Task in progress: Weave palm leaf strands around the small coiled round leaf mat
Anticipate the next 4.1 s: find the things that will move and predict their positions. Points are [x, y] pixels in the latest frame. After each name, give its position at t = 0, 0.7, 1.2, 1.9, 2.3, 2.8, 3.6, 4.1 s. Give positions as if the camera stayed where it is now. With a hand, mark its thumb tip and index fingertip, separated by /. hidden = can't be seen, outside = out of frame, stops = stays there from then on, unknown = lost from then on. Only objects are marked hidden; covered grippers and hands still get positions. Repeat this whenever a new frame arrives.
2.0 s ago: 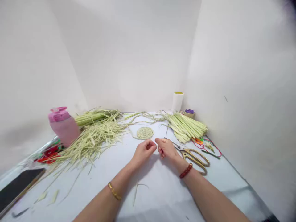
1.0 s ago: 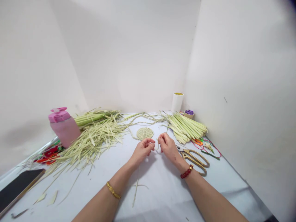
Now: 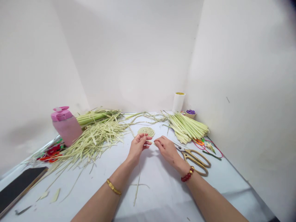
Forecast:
short palm leaf scrap: [151, 142] [151, 146] [156, 155] [154, 151] [154, 145] [144, 146] hidden hidden
left hand: [148, 136]/[148, 136] [150, 137]/[149, 138] [155, 141]/[154, 142] [154, 143]/[152, 143] [152, 141]/[149, 143] [145, 136]/[143, 140] [87, 125]/[85, 125] [120, 182]/[123, 180]
right hand: [157, 142]/[155, 148] [154, 149]/[156, 150] [153, 147]/[157, 148] [154, 146]/[156, 146] [157, 142]/[161, 142] [167, 133]/[169, 136] [163, 137]/[163, 137] [162, 140]/[163, 141]

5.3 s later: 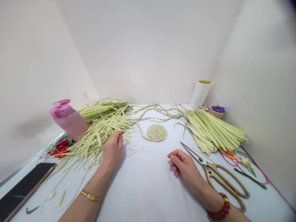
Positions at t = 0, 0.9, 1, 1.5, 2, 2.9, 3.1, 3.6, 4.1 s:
long pale palm leaf strip: hidden hidden hidden hidden hidden hidden [222, 116] [226, 111] [199, 123]
left hand: [123, 136]/[126, 133] [141, 145]/[139, 148] [144, 149]/[140, 152] [160, 149]/[157, 150] [179, 151]/[174, 157] [180, 151]/[175, 156] [179, 151]/[175, 156] [179, 151]/[174, 156] [180, 149]/[177, 155]
right hand: [171, 156]/[170, 160] [170, 155]/[170, 160] [170, 156]/[169, 160] [191, 142]/[188, 147] [223, 135]/[220, 133] [221, 137]/[217, 139] [234, 128]/[230, 128] [237, 125]/[233, 126] [200, 138]/[202, 139]

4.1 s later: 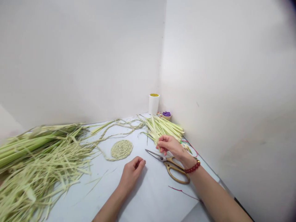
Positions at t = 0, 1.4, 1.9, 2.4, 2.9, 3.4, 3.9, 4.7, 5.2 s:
long pale palm leaf strip: [155, 132] [141, 157] [139, 160] [138, 162] [132, 164] [128, 160] [136, 158] [132, 154] [131, 154]
left hand: [145, 161]/[144, 167] [140, 159]/[139, 165] [139, 162]/[137, 161] [139, 160]/[136, 163] [129, 161]/[130, 160] [117, 163]/[124, 164] [128, 170]/[127, 174] [130, 168]/[128, 171] [130, 167]/[128, 173]
right hand: [158, 145]/[159, 145] [143, 163]/[146, 166] [144, 166]/[146, 170] [139, 164]/[146, 166] [137, 173]/[140, 172] [129, 181]/[132, 180] [132, 170]/[134, 172] [133, 167]/[134, 169] [132, 168]/[130, 170]

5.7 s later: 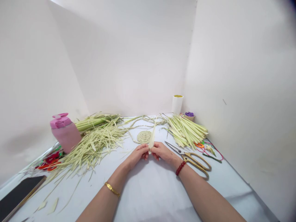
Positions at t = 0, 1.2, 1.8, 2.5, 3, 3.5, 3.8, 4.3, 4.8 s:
long pale palm leaf strip: [152, 138] [154, 137] [153, 136] [158, 146] [160, 145] [157, 142] [153, 137] stops
left hand: [150, 149]/[148, 152] [152, 147]/[150, 156] [152, 147]/[151, 155] [155, 153]/[155, 161] [155, 153]/[154, 161] [153, 151]/[154, 157] [151, 147]/[149, 151] [151, 146]/[148, 150] [152, 149]/[148, 152]
right hand: [151, 151]/[150, 153] [151, 148]/[151, 146] [152, 147]/[152, 146] [159, 139]/[160, 139] [166, 134]/[167, 134] [165, 133]/[164, 134] [150, 147]/[153, 149] [151, 148]/[152, 150] [152, 151]/[152, 152]

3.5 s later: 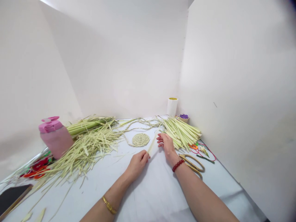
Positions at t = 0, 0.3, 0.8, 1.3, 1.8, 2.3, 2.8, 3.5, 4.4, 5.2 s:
long pale palm leaf strip: [152, 145] [148, 140] [148, 140] [147, 140] [146, 141] [150, 143] [151, 143] [152, 139] [153, 145] [155, 145]
left hand: [148, 154]/[149, 160] [146, 150]/[144, 154] [146, 149]/[144, 154] [147, 153]/[143, 156] [146, 153]/[144, 156] [146, 154]/[143, 156] [146, 150]/[145, 156] [146, 152]/[145, 158] [148, 154]/[147, 159] [149, 155]/[147, 159]
right hand: [160, 135]/[159, 136] [145, 150]/[148, 152] [147, 151]/[148, 153] [147, 154]/[147, 156] [146, 155]/[146, 156] [147, 156]/[147, 158] [147, 153]/[146, 154] [148, 150]/[149, 149] [157, 139]/[157, 140] [164, 134]/[164, 137]

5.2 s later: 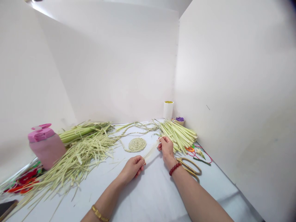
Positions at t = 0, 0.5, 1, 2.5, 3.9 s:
long pale palm leaf strip: [152, 150] [150, 149] [143, 146] [142, 149] [145, 149]
left hand: [146, 160]/[144, 166] [146, 158]/[143, 164] [143, 155]/[142, 159] [143, 157]/[141, 161] [142, 157]/[141, 163]
right hand: [160, 138]/[161, 141] [160, 139]/[158, 140] [142, 157]/[143, 157] [144, 161]/[145, 161] [144, 157]/[144, 157]

